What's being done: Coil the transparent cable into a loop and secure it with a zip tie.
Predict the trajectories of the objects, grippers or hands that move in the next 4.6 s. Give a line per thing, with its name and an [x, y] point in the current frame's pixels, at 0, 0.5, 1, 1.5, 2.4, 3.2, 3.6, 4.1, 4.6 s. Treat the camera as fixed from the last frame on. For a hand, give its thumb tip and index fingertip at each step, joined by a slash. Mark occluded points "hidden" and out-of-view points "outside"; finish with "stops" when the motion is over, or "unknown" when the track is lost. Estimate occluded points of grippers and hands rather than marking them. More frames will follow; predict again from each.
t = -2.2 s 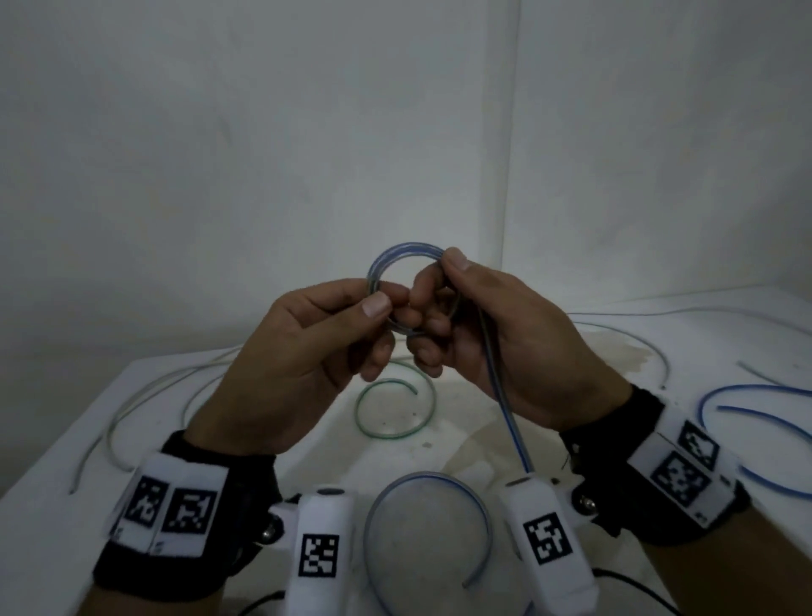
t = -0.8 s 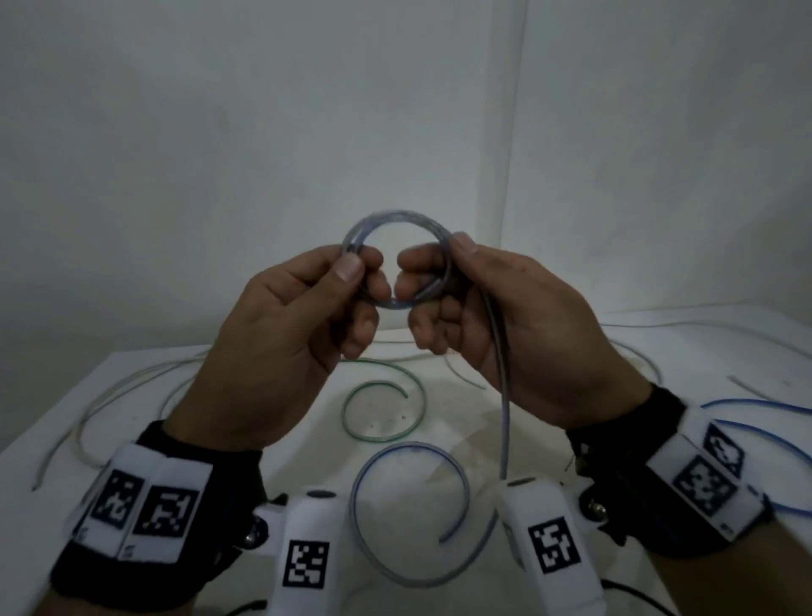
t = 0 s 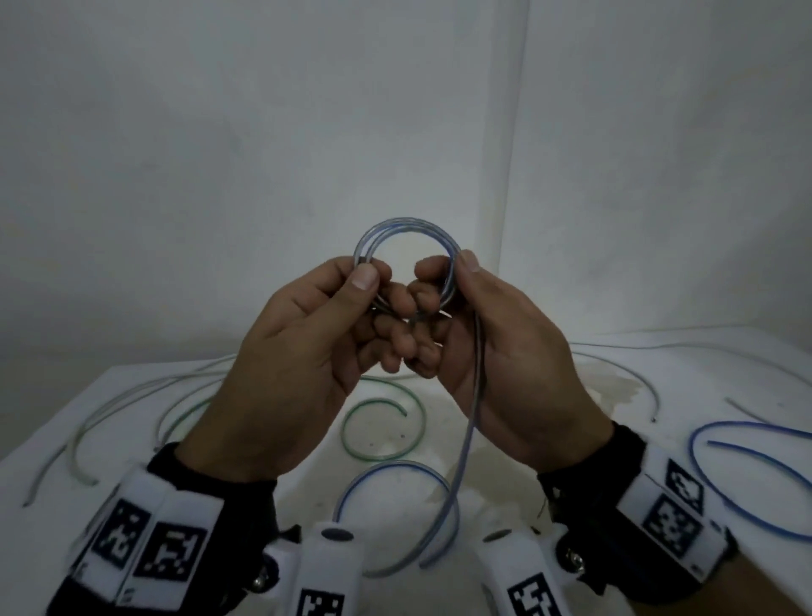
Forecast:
transparent bluish cable: [406, 226] [407, 253] [403, 241] [402, 279] [405, 266] [411, 238] [410, 259] [409, 241] [404, 238]
left hand: [367, 276]/[391, 291] [371, 283]/[394, 305] [360, 270]/[390, 305] [364, 279]/[387, 321] [363, 284]/[389, 305] [358, 276]/[388, 289] [363, 274]/[385, 304] stops
right hand: [456, 258]/[410, 280] [447, 270]/[417, 301] [443, 271]/[411, 306] [439, 282]/[415, 325] [444, 276]/[425, 321] [459, 257]/[428, 310] [453, 267]/[433, 314] [447, 268]/[427, 313] [448, 270]/[418, 307]

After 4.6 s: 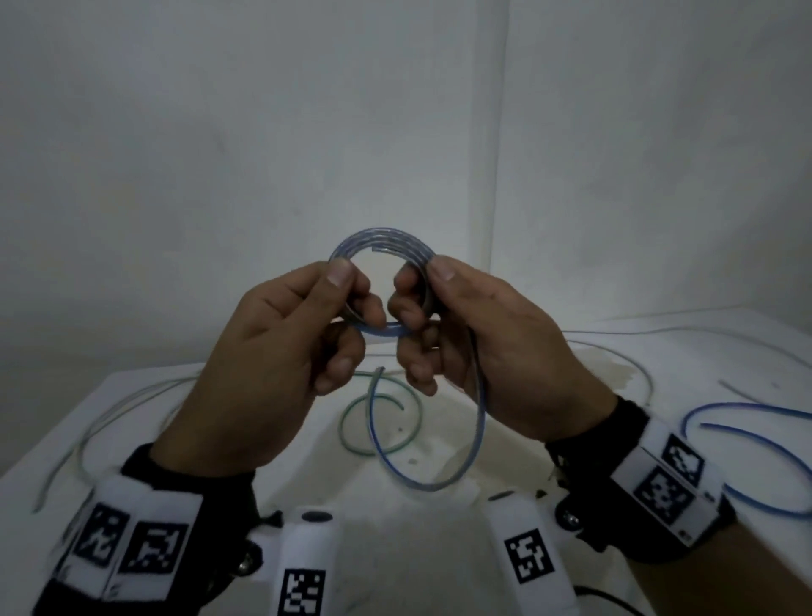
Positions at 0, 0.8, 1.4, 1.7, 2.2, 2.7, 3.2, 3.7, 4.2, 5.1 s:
transparent bluish cable: [383, 240] [392, 277] [389, 279] [387, 273] [393, 238] [394, 255] [385, 245] [380, 232] [396, 253] [408, 217]
left hand: [344, 270]/[368, 303] [360, 288]/[383, 321] [355, 294]/[384, 307] [353, 291]/[381, 310] [351, 288]/[383, 296] [353, 283]/[375, 304] [357, 282]/[376, 304] [339, 276]/[364, 293] [360, 285]/[384, 305] [367, 276]/[398, 282]
right hand: [428, 270]/[399, 307] [427, 280]/[419, 327] [422, 282]/[409, 327] [425, 280]/[416, 325] [445, 254]/[408, 300] [440, 256]/[414, 304] [439, 260]/[408, 303] [439, 259]/[395, 292] [446, 258]/[413, 298] [467, 267]/[417, 298]

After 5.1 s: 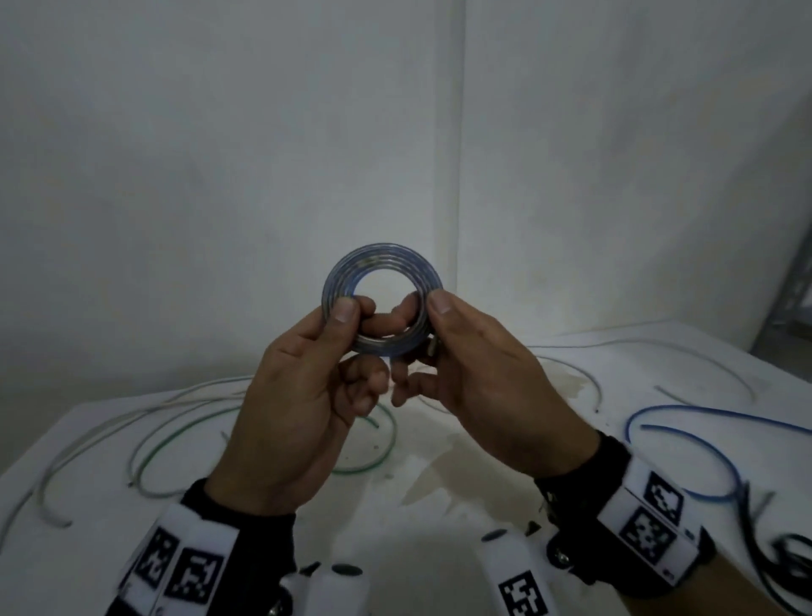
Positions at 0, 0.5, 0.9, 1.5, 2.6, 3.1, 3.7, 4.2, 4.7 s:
transparent bluish cable: [383, 258] [555, 371] [652, 453] [696, 521] [673, 463] [489, 384] [401, 372] [393, 362] [385, 360]
black zip tie: hidden hidden hidden outside [639, 398] [489, 369] [401, 358] [387, 346] [380, 353]
left hand: [349, 310]/[376, 314] [509, 374]/[530, 370] [629, 443]/[647, 431] [653, 479]/[686, 480] [627, 424]/[659, 416] [470, 333]/[499, 329] [388, 319]/[405, 333] [376, 311]/[397, 322] [369, 305]/[381, 319]
right hand: [434, 299]/[392, 326] [592, 399]/[576, 447] [670, 465]/[654, 512] outside [671, 361]/[690, 369] [510, 341]/[497, 329] [418, 333]/[410, 322] [409, 333]/[396, 301] [401, 341]/[395, 306]

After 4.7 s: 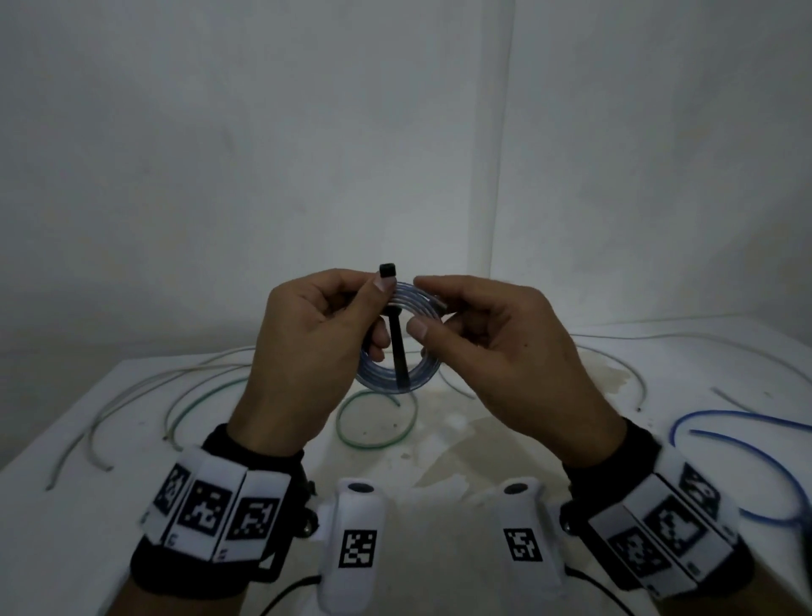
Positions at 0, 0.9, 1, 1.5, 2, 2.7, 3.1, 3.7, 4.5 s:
transparent bluish cable: [400, 338] [409, 347] [412, 347] [407, 344] [401, 348] [413, 356] [412, 361] [477, 401] [422, 394]
black zip tie: [396, 330] [412, 336] [413, 337] [403, 326] [418, 307] [426, 300] [431, 286] [495, 309] [442, 322]
left hand: [385, 277]/[399, 294] [401, 295]/[410, 287] [401, 295]/[410, 288] [396, 290]/[405, 280] [388, 287]/[394, 274] [416, 295]/[425, 267] [412, 307]/[429, 284] [466, 323]/[486, 333] [420, 309]/[434, 322]
right hand: [419, 319]/[415, 281] [430, 307]/[416, 280] [432, 307]/[418, 279] [426, 309]/[414, 280] [429, 300]/[408, 306] [444, 283]/[426, 302] [442, 307]/[438, 268] [497, 256]/[504, 291] [465, 304]/[445, 321]

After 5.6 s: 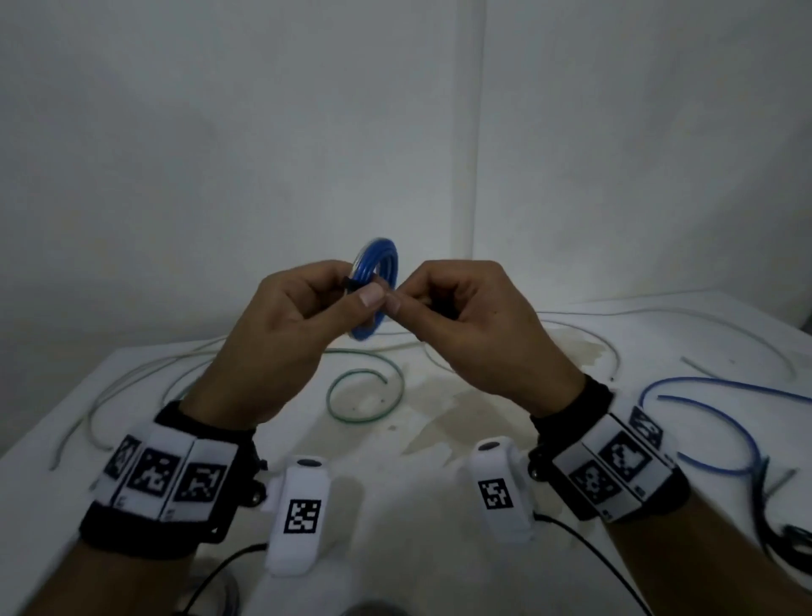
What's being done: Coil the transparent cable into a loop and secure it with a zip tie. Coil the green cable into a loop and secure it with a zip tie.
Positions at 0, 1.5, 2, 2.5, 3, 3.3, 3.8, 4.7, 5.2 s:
transparent bluish cable: [372, 282] [314, 553] [304, 565] [271, 578] stops
black zip tie: [381, 292] [305, 535] [294, 532] [284, 568] stops
green cable: [355, 352] [355, 352] [231, 386] [268, 380] [366, 393] [346, 319] [364, 339] [338, 297] [318, 280]
left hand: [379, 291]/[389, 294] outside outside [322, 400]/[324, 431] [339, 290]/[346, 294] [324, 295]/[350, 303] [358, 294]/[392, 295] [330, 292]/[347, 255] [320, 297]/[337, 260]
right hand: [392, 296]/[391, 317] [352, 429]/[358, 398] [376, 402]/[375, 406] [389, 374]/[396, 334] [433, 365]/[432, 347] [443, 298]/[429, 289] [403, 285]/[408, 237] [391, 267]/[375, 274] [388, 279]/[364, 269]

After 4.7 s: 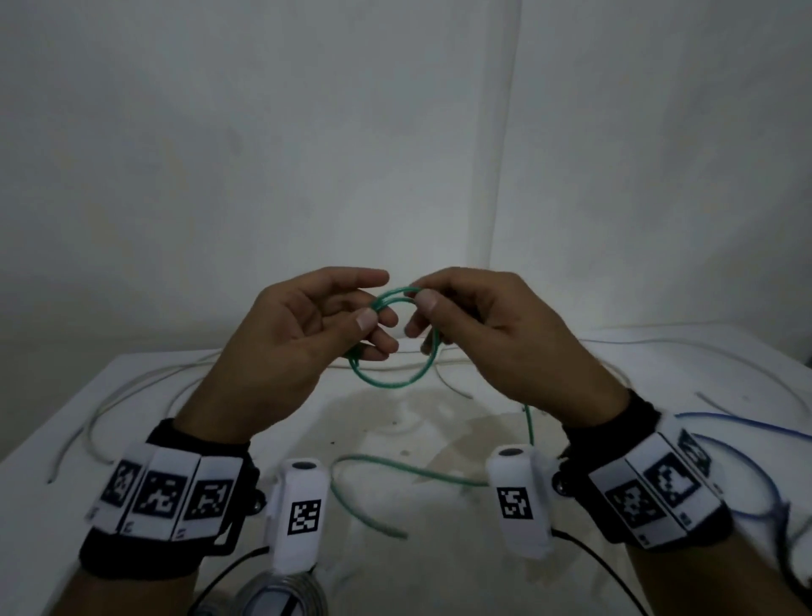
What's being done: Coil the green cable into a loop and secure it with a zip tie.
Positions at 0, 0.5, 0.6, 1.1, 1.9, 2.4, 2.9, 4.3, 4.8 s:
green cable: [396, 333] [384, 316] [382, 311] [382, 270] [403, 255] [394, 239] [395, 235] [400, 239] [387, 245]
left hand: [367, 317]/[383, 279] [357, 322]/[373, 284] [353, 318]/[371, 280] [340, 284]/[346, 251] [367, 295]/[390, 285] [363, 286]/[384, 277] [356, 283]/[376, 272] [372, 299]/[385, 286] [344, 286]/[361, 285]
right hand: [428, 295]/[409, 299] [424, 306]/[398, 294] [417, 299]/[389, 303] [424, 296]/[385, 297] [439, 264]/[393, 290] [413, 305]/[401, 274] [442, 263]/[402, 267] [429, 279]/[403, 269] [426, 279]/[388, 281]

